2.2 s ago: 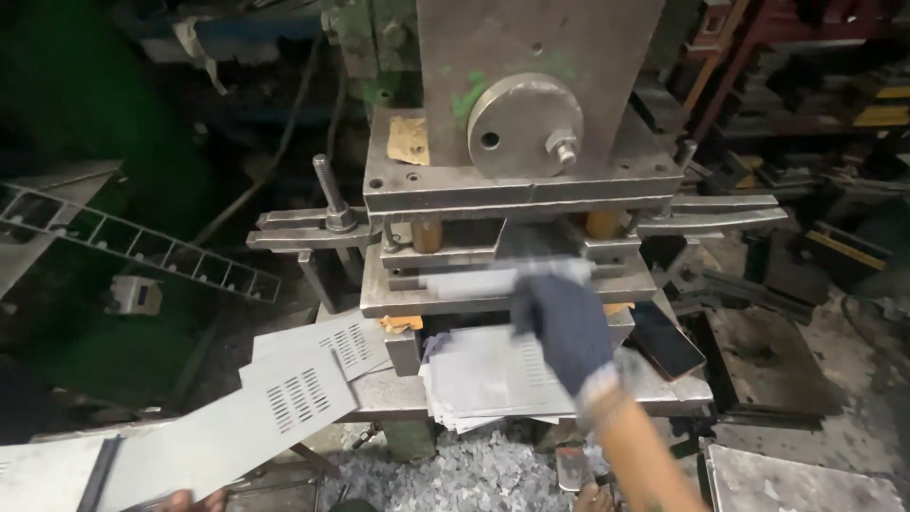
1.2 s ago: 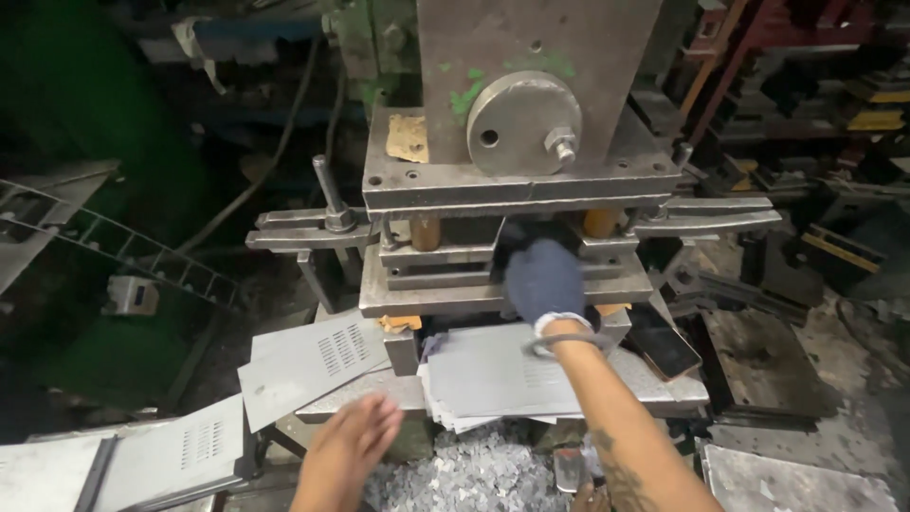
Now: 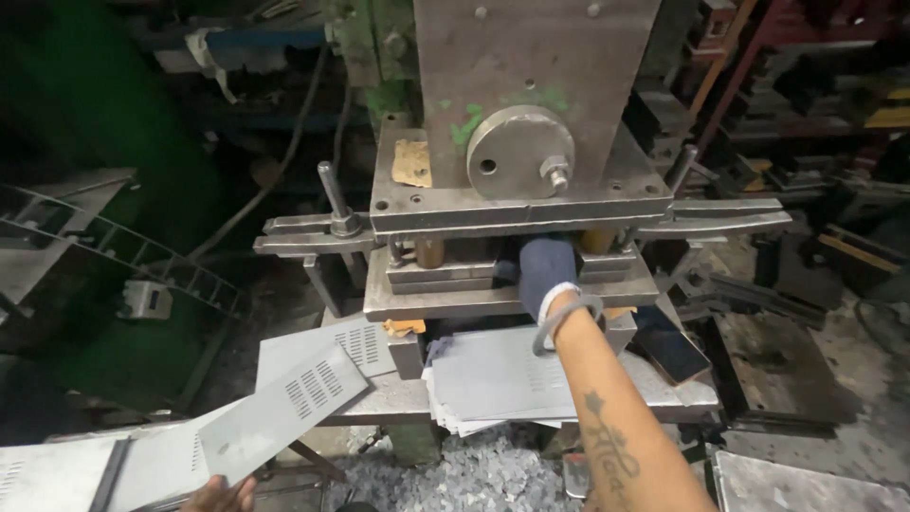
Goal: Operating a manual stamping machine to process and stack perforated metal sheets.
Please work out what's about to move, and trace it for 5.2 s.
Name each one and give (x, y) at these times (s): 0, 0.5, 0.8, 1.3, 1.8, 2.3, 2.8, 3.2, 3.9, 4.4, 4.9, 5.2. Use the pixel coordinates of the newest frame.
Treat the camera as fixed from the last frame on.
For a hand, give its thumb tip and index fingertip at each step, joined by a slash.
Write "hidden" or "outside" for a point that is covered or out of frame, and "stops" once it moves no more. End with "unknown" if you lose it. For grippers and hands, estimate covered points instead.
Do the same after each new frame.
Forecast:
perforated metal sheet: (512, 306) (518, 357) (500, 371) (500, 371) (500, 371) (500, 371) hidden hidden hidden hidden hidden hidden
perforated metal sheet: (282, 411) (338, 365) (502, 300) (506, 251) (508, 249) (512, 299) (518, 352) (500, 371) (500, 371) (500, 371) (500, 371) hidden
perforated metal sheet: (316, 350) (316, 350) (316, 350) (316, 350) (323, 355) (292, 370) (318, 375) (517, 283) (508, 251) (508, 256) (499, 272) (519, 350)
perforated metal sheet: hidden hidden hidden hidden hidden (324, 346) (324, 346) (324, 346) (324, 346) (316, 359) (297, 383) (240, 394)
left hand: (218, 465)/(218, 460) (237, 417)/(254, 418) (407, 323)/(428, 325) (318, 393)/(334, 388) (252, 385)/(259, 391) (208, 417)/(220, 424) (218, 430)/(229, 428) (415, 310)/(439, 313) (252, 411)/(262, 409) (240, 387)/(253, 403) (214, 436)/(224, 440) (136, 438)/(150, 446)
right hand: (530, 275)/(530, 269) (550, 389)/(535, 397) (514, 357)/(509, 359) (528, 251)/(533, 262) (521, 253)/(529, 265) (529, 273)/(524, 268) (540, 402)/(526, 399) (514, 333)/(513, 334) (518, 258)/(528, 269) (519, 261)/(527, 270) (521, 288)/(510, 286) (549, 395)/(530, 397)

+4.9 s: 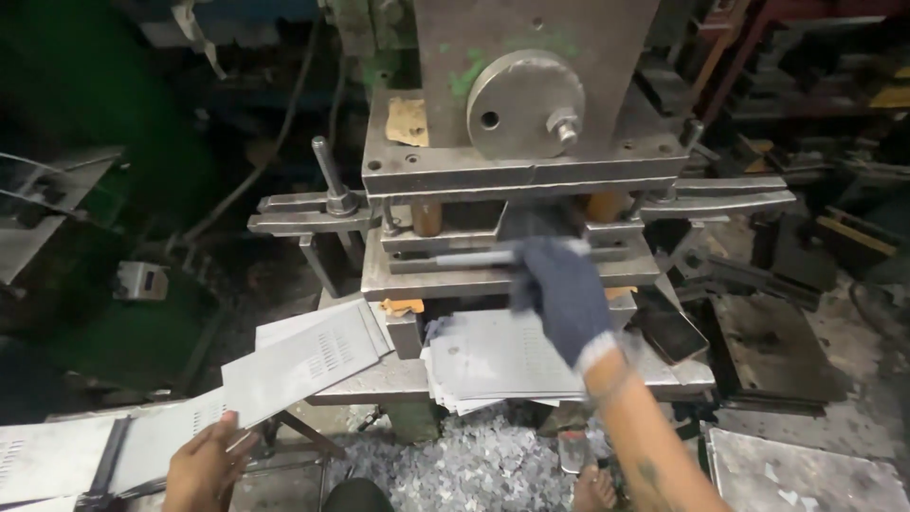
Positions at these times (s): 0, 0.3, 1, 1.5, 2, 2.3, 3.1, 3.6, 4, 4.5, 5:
perforated metal sheet: (505, 255) (524, 334) (511, 356) (511, 356) (511, 356) (511, 356) hidden hidden hidden hidden hidden
perforated metal sheet: (301, 367) (245, 378) (516, 236) (514, 235) (514, 243) (511, 240) (509, 356) (509, 356) (509, 356) (509, 356) hidden
perforated metal sheet: hidden (342, 346) (342, 346) (342, 346) (307, 385) (286, 402) (516, 257) (520, 234) (522, 233) (519, 242) (520, 346)
perforated metal sheet: hidden hidden (327, 332) (327, 332) (327, 332) (327, 332) (327, 332) (327, 332) (344, 334) (295, 368) (332, 352)
left hand: (219, 420)/(228, 424) (141, 422)/(155, 430) (397, 314)/(425, 316) (239, 428)/(269, 428) (232, 443)/(230, 432) (219, 459)/(208, 456) (424, 287)/(446, 292) (278, 422)/(296, 423) (261, 381)/(273, 391) (208, 417)/(216, 418) (220, 409)/(233, 408)
right hand: (528, 271)/(515, 269) (555, 378)/(535, 380) (518, 238)/(520, 237) (528, 238)/(535, 251) (533, 239)/(534, 251) (536, 264)/(534, 266) (518, 271)/(514, 280) (527, 237)/(535, 249) (528, 239)/(536, 252) (529, 251)/(531, 254) (557, 380)/(536, 383)

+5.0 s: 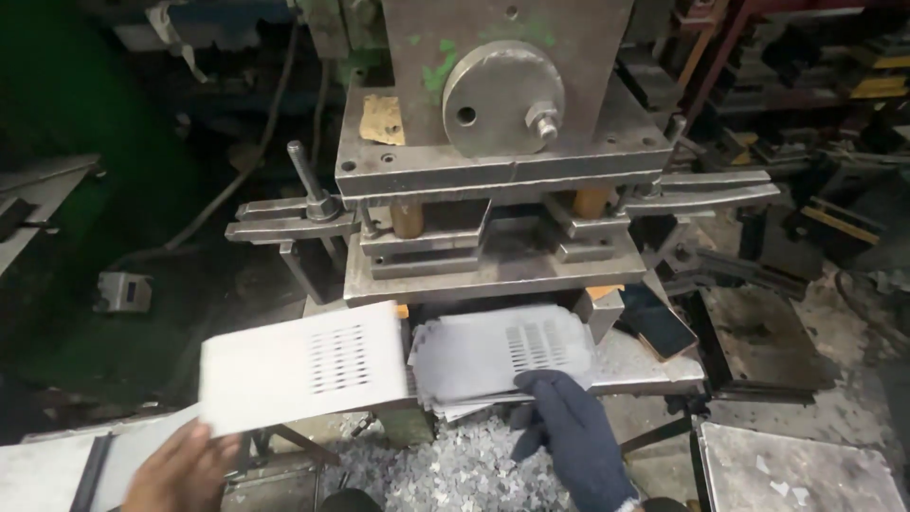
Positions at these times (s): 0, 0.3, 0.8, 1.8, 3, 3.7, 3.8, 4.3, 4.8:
perforated metal sheet: (502, 353) (487, 367) (487, 367) (487, 367) hidden hidden hidden hidden hidden
perforated metal sheet: (304, 368) (495, 294) (495, 240) (491, 242) (491, 360) (491, 360) (491, 360) (491, 360) hidden
perforated metal sheet: (307, 350) (307, 350) (307, 350) (257, 393) (492, 235) (494, 235) (493, 237) (495, 241) (529, 340)
perforated metal sheet: hidden hidden hidden (307, 352) (307, 352) (300, 358) (303, 363) (270, 413) (409, 354)
left hand: (198, 428)/(213, 425) (393, 326)/(408, 323) (287, 395)/(303, 391) (165, 457)/(177, 454) (372, 360)/(398, 358) (235, 408)/(247, 410) (234, 419)/(243, 418) (192, 472)/(191, 469) (293, 391)/(317, 385)
right hand: (542, 386)/(521, 389) (511, 349)/(503, 355) (511, 238)/(517, 250) (512, 244)/(508, 254) (497, 239)/(505, 250) (501, 244)/(510, 256) (500, 244)/(509, 255) (513, 259)/(509, 257) (534, 382)/(519, 397)

